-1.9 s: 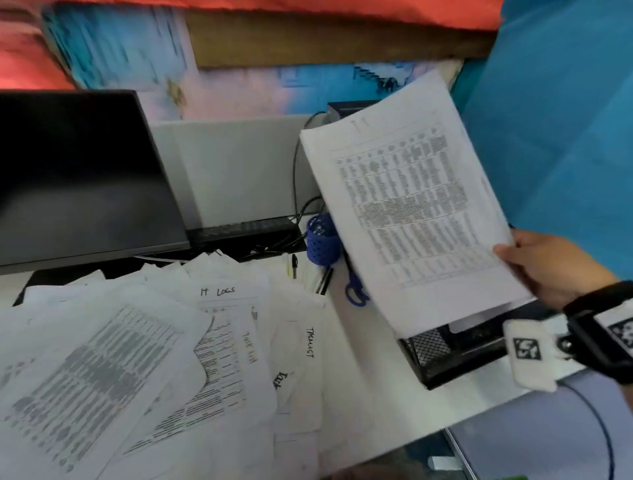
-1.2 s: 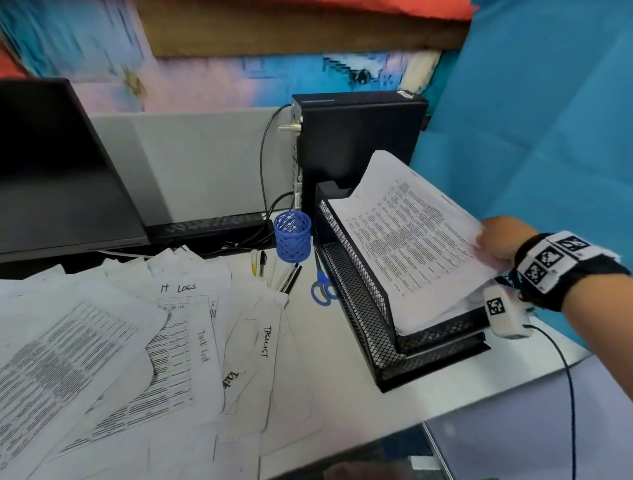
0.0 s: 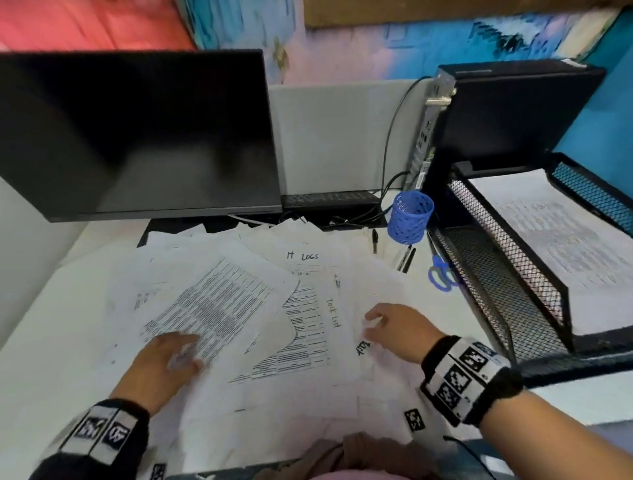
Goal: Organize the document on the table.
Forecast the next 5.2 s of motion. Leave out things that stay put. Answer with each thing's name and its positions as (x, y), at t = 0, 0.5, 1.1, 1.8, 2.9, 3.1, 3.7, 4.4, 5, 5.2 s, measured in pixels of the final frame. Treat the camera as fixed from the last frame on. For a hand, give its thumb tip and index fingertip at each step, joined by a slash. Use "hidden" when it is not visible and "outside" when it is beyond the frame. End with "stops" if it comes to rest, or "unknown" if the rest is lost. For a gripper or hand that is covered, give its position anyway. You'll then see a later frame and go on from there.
stack of task list sheets: (210, 312) (211, 323) (245, 331) (197, 321) (231, 366) (225, 377) (191, 357) (207, 328) (203, 329) (217, 327)
left hand: (204, 364)/(200, 344) (179, 343)/(155, 301) (219, 331)/(202, 295) (165, 325)/(148, 305) (186, 342)/(189, 342) (167, 363)/(182, 360) (136, 341)/(142, 324) (159, 314)/(144, 278) (142, 326)/(142, 324) (165, 325)/(168, 321)
right hand: (363, 331)/(364, 322) (276, 332)/(280, 328) (321, 335)/(318, 330) (331, 333)/(327, 331) (283, 302)/(276, 310) (314, 304)/(314, 306) (290, 328)/(285, 320) (318, 339)/(309, 333) (284, 344)/(272, 333) (277, 309)/(282, 322)

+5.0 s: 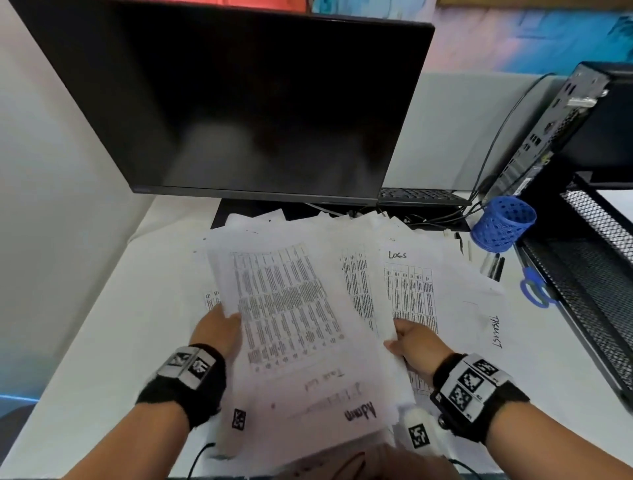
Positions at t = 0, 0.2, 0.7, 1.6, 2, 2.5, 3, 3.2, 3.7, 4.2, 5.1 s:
stack of task list sheets: (295, 322) (310, 321) (326, 309) (311, 317) (312, 288) (372, 223) (380, 256) (383, 253) (376, 244) (379, 242) (395, 242)
left hand: (235, 312)/(228, 310) (259, 315)/(256, 309) (202, 323)/(188, 313) (187, 316)/(189, 314) (223, 258)/(241, 259) (331, 251)/(319, 220) (361, 257)/(344, 211) (358, 265)/(348, 226) (334, 221)/(327, 203) (335, 229)/(333, 214) (347, 263)/(347, 251)
right hand: (383, 347)/(372, 335) (382, 310)/(377, 323) (383, 345)/(379, 331) (378, 347)/(370, 330) (380, 335)/(373, 308) (434, 272)/(433, 242) (456, 240)/(463, 199) (514, 181)/(535, 155) (500, 172)/(554, 107) (491, 208)/(538, 164) (462, 263)/(469, 238)

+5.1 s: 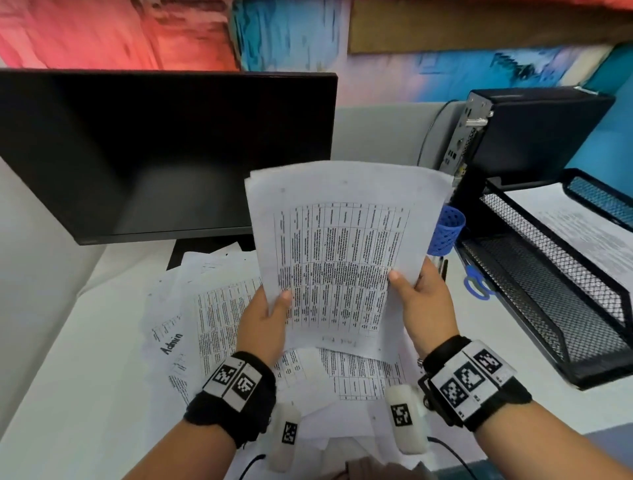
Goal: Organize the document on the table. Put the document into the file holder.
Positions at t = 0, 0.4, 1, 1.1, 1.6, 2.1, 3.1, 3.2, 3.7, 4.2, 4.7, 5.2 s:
stack of task list sheets: (341, 259) (371, 214) hidden hidden hidden hidden (522, 201) stops
stack of task list and IT logs sheets: (321, 374) (321, 374) (321, 374) (321, 374) (321, 374) (321, 374) (321, 374) (321, 374) (296, 340) (312, 324) (308, 300) (310, 319)
left hand: (291, 286)/(291, 274) (306, 254)/(304, 235) unknown
right hand: (393, 271)/(396, 247) (429, 301)/(424, 278) unknown

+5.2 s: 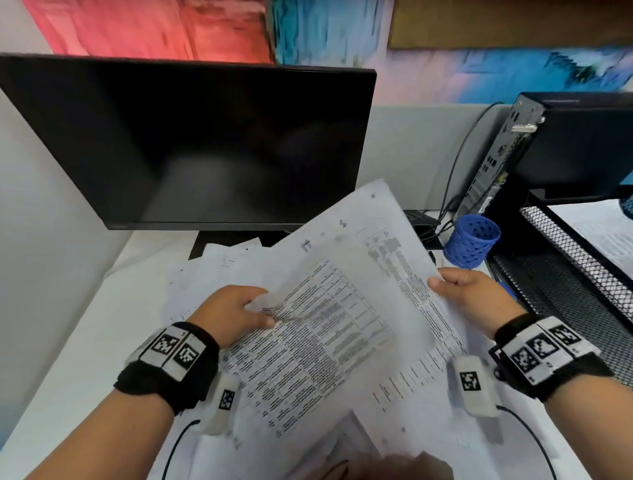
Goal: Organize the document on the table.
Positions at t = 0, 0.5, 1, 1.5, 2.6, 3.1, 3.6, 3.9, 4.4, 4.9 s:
stack of task list and IT logs sheets: (331, 336) (306, 306) (303, 350) (292, 368) (295, 357) (322, 342) (313, 341) (319, 336) (325, 342) (318, 330)
left hand: (278, 319)/(277, 314) (250, 296)/(245, 276) (266, 345)/(260, 337) (260, 365)/(252, 355) (241, 346)/(238, 329) (292, 306)/(288, 302) (266, 306)/(265, 304) (283, 323)/(273, 320) (293, 310)/(281, 281) (283, 278)/(280, 274)
right hand: (425, 276)/(417, 282) (410, 291)/(404, 286) (374, 346)/(363, 337) (390, 312)/(397, 305) (409, 270)/(423, 279) (392, 267)/(415, 280) (442, 241)/(433, 249) (423, 268)/(412, 259) (396, 260)/(390, 266) (442, 254)/(416, 265)

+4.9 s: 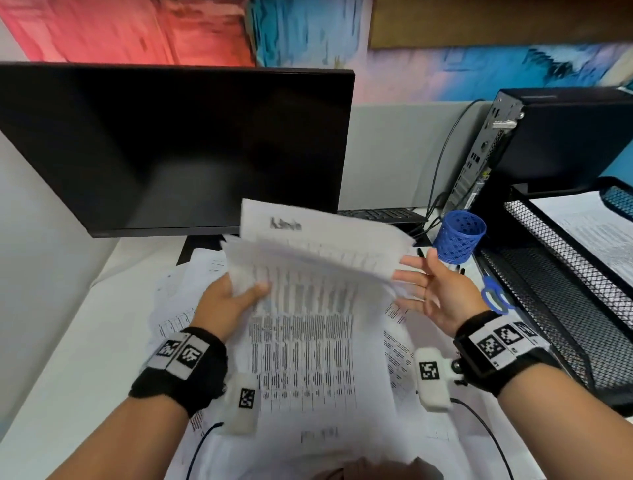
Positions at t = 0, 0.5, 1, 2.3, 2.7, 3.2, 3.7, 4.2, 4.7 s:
stack of task list and IT logs sheets: (307, 332) (266, 380) (261, 385) (261, 382) (305, 318) (322, 284) (338, 228) (347, 269) (346, 261)
left hand: (269, 280)/(266, 277) (199, 351)/(192, 353) (199, 356)/(197, 367) (199, 354)/(188, 354) (230, 293)/(238, 288) (267, 259)/(265, 244) (261, 228)/(259, 200) (296, 249)/(271, 214) (297, 247)/(300, 234)
right hand: (427, 252)/(402, 263) (367, 346)/(374, 332) (410, 343)/(417, 348) (436, 302)/(439, 302) (459, 264)/(454, 268) (429, 253)/(403, 251) (422, 231)/(422, 234) (438, 176)/(455, 152) (404, 192)/(427, 145)

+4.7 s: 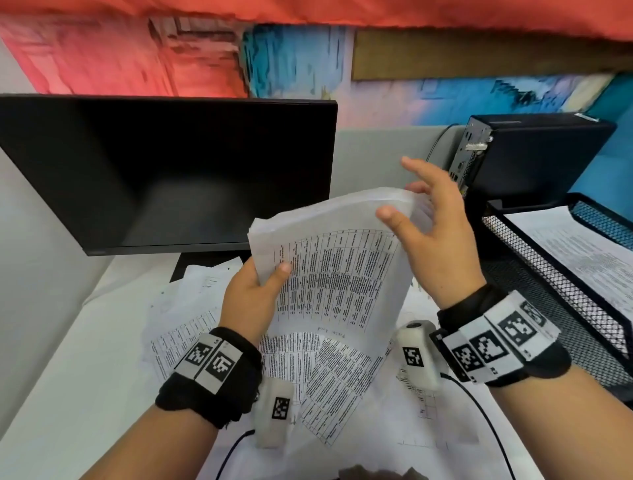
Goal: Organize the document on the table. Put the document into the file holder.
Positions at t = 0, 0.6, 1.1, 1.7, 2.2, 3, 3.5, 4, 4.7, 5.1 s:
stack of task list and IT logs sheets: (331, 272) (336, 262) (332, 272) (378, 245) hidden hidden hidden (567, 251) stops
task list sheet with scribbled-out heading: (285, 358) (285, 358) (285, 358) (285, 358) (285, 358) (285, 358) (285, 358) (285, 358) (281, 343) (261, 314)
printed sheet headed Task List: (336, 386) (336, 386) (336, 386) (336, 386) (336, 386) (336, 386) (336, 386) (336, 386) (355, 353) (356, 336)
left hand: (286, 260)/(289, 248) (283, 250)/(280, 230) (288, 292)/(282, 274) (336, 267)/(340, 248) unknown
right hand: (380, 208)/(398, 168) (390, 268)/(390, 246) (389, 298)/(381, 279) (458, 336)/(447, 315) unknown

